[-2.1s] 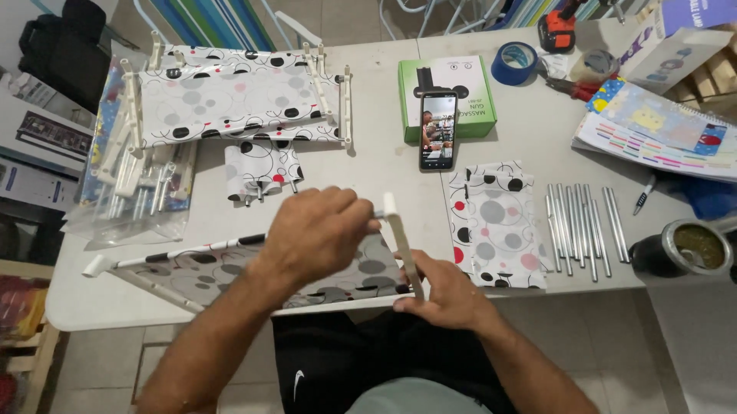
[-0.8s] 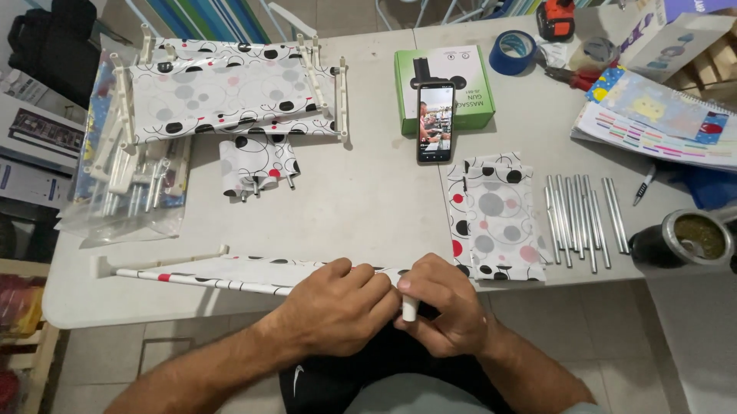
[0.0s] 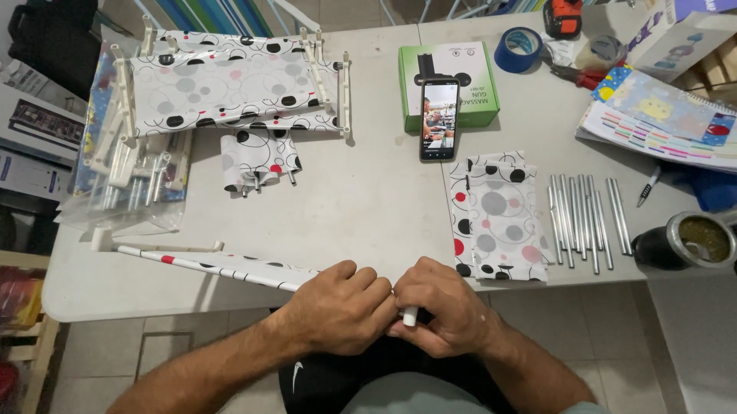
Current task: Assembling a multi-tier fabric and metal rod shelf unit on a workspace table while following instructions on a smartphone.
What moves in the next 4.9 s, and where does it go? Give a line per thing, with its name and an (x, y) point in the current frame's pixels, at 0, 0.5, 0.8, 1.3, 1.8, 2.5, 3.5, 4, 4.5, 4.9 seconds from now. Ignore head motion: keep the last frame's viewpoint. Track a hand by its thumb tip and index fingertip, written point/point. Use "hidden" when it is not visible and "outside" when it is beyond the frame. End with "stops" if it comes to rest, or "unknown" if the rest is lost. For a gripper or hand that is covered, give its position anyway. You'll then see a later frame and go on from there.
white dotted fabric sleeve: (259, 273) (251, 268) (250, 271) (247, 270) (239, 268) (240, 286) (242, 291) (236, 279) (235, 304) (238, 298)
white plastic side bracket: (410, 315) (404, 310) (400, 308) (405, 300) (410, 293) (405, 298) (410, 309) (399, 268) (403, 302) (406, 316)
white plastic side bracket: (155, 245) (147, 240) (139, 243) (134, 248) (125, 251) (116, 272) (117, 275) (84, 265) (112, 312) (131, 289)
left hand: (393, 308)/(372, 309) (395, 313)/(373, 297) (389, 307)/(377, 292) (388, 306)/(378, 290) (388, 297)/(374, 282) (394, 300)/(378, 288) (396, 316)/(378, 301) (386, 293)/(369, 281) (387, 304)/(375, 293) (387, 314)/(378, 306)
right hand: (388, 327)/(398, 305) (384, 321)/(390, 312) (378, 318)/(393, 310) (376, 316)/(390, 309) (380, 309)/(390, 296) (383, 318)/(397, 302) (383, 337)/(399, 312) (382, 310)/(378, 294) (384, 324)/(385, 302) (384, 334)/(395, 316)

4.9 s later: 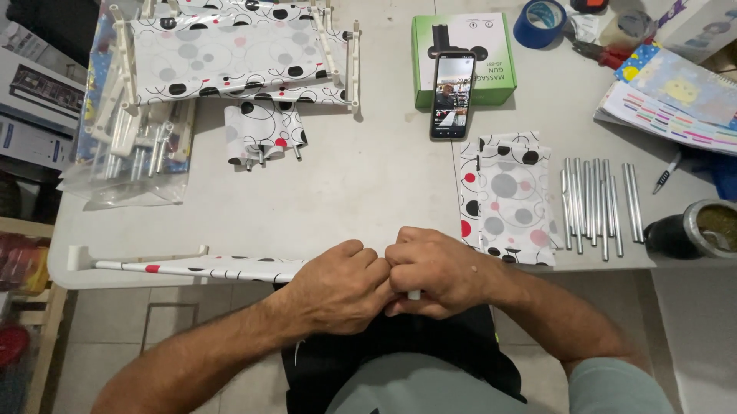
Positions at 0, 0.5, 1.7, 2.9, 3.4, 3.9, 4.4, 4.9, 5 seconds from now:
white dotted fabric sleeve: (242, 270) (243, 266) (258, 231) (300, 241) (353, 215) (350, 225) (344, 224) stops
white plastic side bracket: (413, 294) (427, 288) (561, 191) stops
white plastic side bracket: (132, 256) (134, 251) (107, 236) (160, 230) (65, 229) (186, 217) (321, 205) (346, 177) (353, 178)
long metal rod: hidden hidden hidden hidden (198, 293) (325, 260) (524, 208) (592, 190) (597, 179)
long metal rod: hidden hidden hidden hidden (162, 182) (248, 133) (376, 60) (428, 32) (433, 32)
left hand: (393, 292)/(384, 283) (392, 286)/(382, 274) (312, 226)/(292, 226) (175, 248)/(157, 227) (97, 261)/(106, 268) unknown
right hand: (389, 311)/(401, 295) (391, 303)/(412, 288) (506, 172)/(510, 159) (410, 245)/(392, 242) (442, 186)/(448, 176) (418, 193)/(441, 164) (436, 253)/(424, 219) (507, 220)/(460, 231) (517, 216)/(472, 231)

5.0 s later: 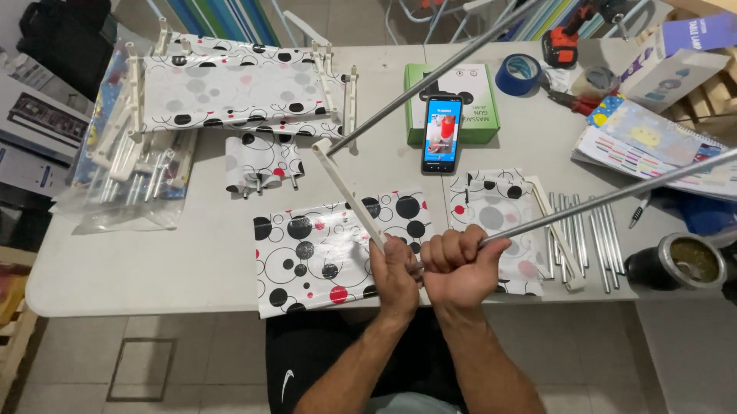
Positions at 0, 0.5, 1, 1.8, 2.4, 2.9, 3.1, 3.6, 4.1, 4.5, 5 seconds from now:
white plastic side bracket: (355, 205) (354, 193) (407, 192) (333, 253) (440, 293) (468, 300) (465, 322) (451, 306) (442, 326) (430, 326) (462, 304)
long metal rod: (582, 207) (581, 189) (603, 236) (558, 197) (563, 203) stops
long metal rod: (432, 77) (420, 74) (495, 71) (494, 191) (575, 248) (620, 287) (625, 288) (617, 279) (621, 318) (622, 328) (614, 293)
left hand: (384, 239)/(403, 250) (383, 225)/(409, 240) (410, 220)/(428, 250) (340, 290)/(351, 312) (427, 265)/(432, 244) (475, 225)/(492, 218) (476, 225)/(499, 233) (463, 217)/(479, 221) (489, 238)/(506, 251) (497, 247)/(514, 264) (477, 240)/(490, 235)
right hand: (510, 242)/(468, 257) (517, 228)/(472, 241) (534, 248)/(494, 274) (580, 260)/(591, 240) (497, 252)/(477, 242) (594, 273)/(547, 275) (597, 266)/(547, 277) (577, 241)/(533, 263) (545, 293)/(541, 303) (586, 311)/(556, 314) (593, 258)/(551, 291)

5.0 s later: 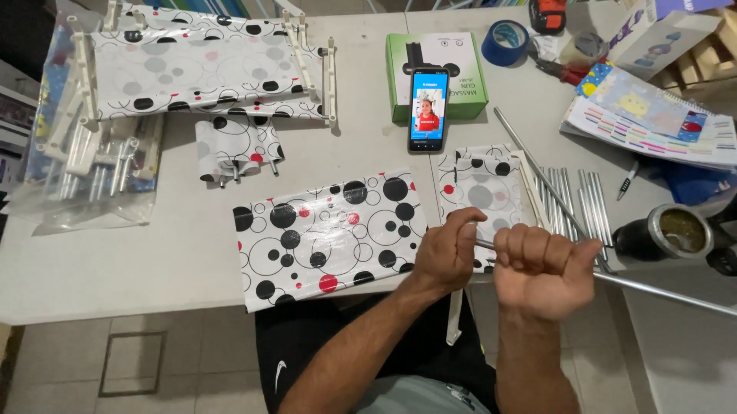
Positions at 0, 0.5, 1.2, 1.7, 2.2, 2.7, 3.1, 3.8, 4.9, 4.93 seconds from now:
white plastic side bracket: (457, 293) (409, 331) (402, 267) (502, 236) (498, 233) (533, 230) (536, 198) (543, 210) stops
long metal rod: (616, 279) (654, 191) (563, 178) (585, 179) stops
white dotted fabric sleeve: (197, 70) (197, 70) (197, 70) (197, 70) (197, 70) (197, 70) (197, 70) (197, 70) (155, 49) (157, 66)
white plastic side bracket: (301, 54) (301, 54) (301, 54) (301, 54) (301, 54) (301, 54) (301, 54) (301, 54) outside outside
white plastic side bracket: (86, 75) (86, 75) (86, 75) (86, 75) (86, 75) (86, 75) (86, 75) (86, 75) outside outside
left hand: (471, 227)/(483, 219) (408, 265)/(429, 257) (413, 272)/(411, 249) (464, 296)/(455, 251) (481, 301)/(478, 257) (495, 303)/(480, 255) (476, 300)/(485, 262) (367, 190)/(358, 163) (145, 50)/(163, 43) (166, 65)/(174, 57)
right hand: (595, 244)/(550, 279) (597, 189)/(600, 208) (544, 229)/(547, 222) (523, 214)/(529, 212) (488, 245)/(503, 247) (532, 227)/(540, 215) (540, 217)/(544, 216) (459, 241)/(470, 236) (463, 236)/(471, 240) (465, 235)/(473, 235)

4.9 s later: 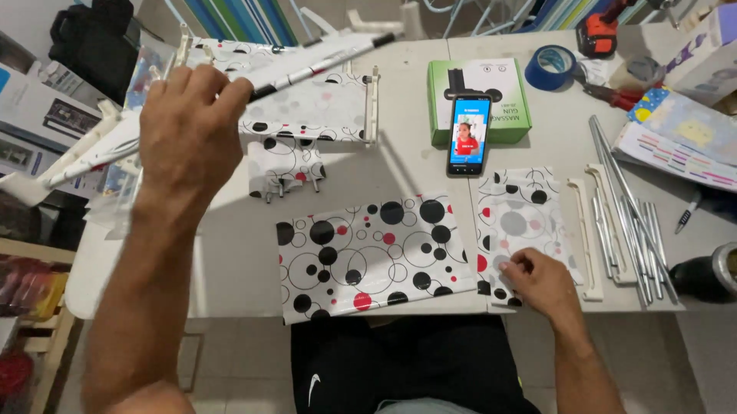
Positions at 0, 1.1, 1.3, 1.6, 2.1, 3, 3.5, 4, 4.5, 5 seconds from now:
white dotted fabric sleeve: (225, 98) (298, 338) (299, 345) (307, 338) (308, 345) (316, 343) (328, 348) (334, 371) (339, 380) (397, 385)
white plastic side bracket: (386, 23) (485, 335) (487, 341) (498, 334) (495, 349) (504, 368) (508, 358) (476, 325) (445, 329) (486, 372)
white plastic side bracket: (63, 159) (132, 331) (143, 338) (159, 330) (148, 326) (149, 321) (164, 323) (157, 357) (124, 359) (84, 361)
left hand: (234, 98)/(240, 91) (463, 341)/(454, 329) (462, 345)/(449, 336) (475, 342)/(459, 331) (487, 373)/(459, 347) (483, 379)/(458, 361) (499, 371)/(473, 358) (449, 322)/(448, 306) (419, 245)/(405, 265) (429, 411)/(415, 355)
right hand: (503, 261)/(511, 262) (479, 346)/(481, 336) (474, 350)/(487, 345) (482, 351)/(491, 340) (455, 405)/(483, 350) outside/(501, 378) (462, 409)/(504, 372) (458, 378)/(482, 278) outside/(452, 391) (457, 385)/(469, 360)

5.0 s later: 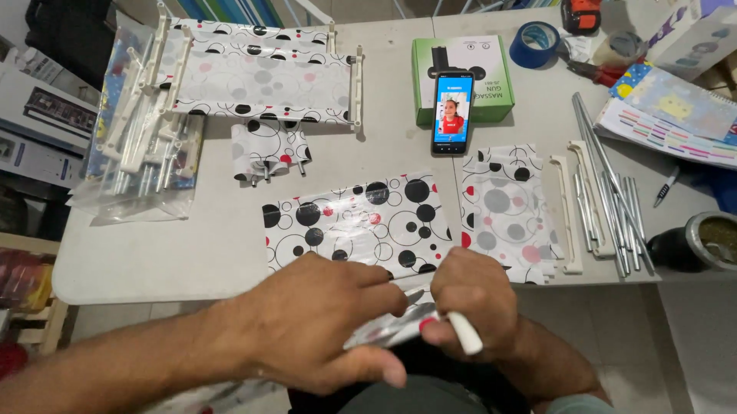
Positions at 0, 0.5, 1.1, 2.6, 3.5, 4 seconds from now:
white dotted fabric sleeve: (368, 334) (228, 308) (243, 304) (214, 283) (224, 281) (264, 283)
white plastic side bracket: (461, 329) (442, 309) (455, 338) (556, 240) (604, 188) (601, 195)
white plastic side bracket: (66, 321) (14, 321) (48, 294) (50, 279) (96, 275) (117, 273)
long metal rod: hidden hidden hidden (394, 287) (393, 290) (432, 298)
long metal rod: hidden hidden hidden (410, 304) (414, 309) (451, 310)
left hand: (401, 358)/(391, 314) (399, 306)/(392, 298) (440, 347)/(404, 319) (399, 296)/(363, 290) (399, 301)/(364, 295) (430, 304)/(404, 300)
right hand: (426, 333)/(440, 312) (421, 329)/(423, 288) (416, 353)/(438, 329) (627, 219)/(648, 218) (586, 230)/(604, 223) (433, 329)/(431, 273)

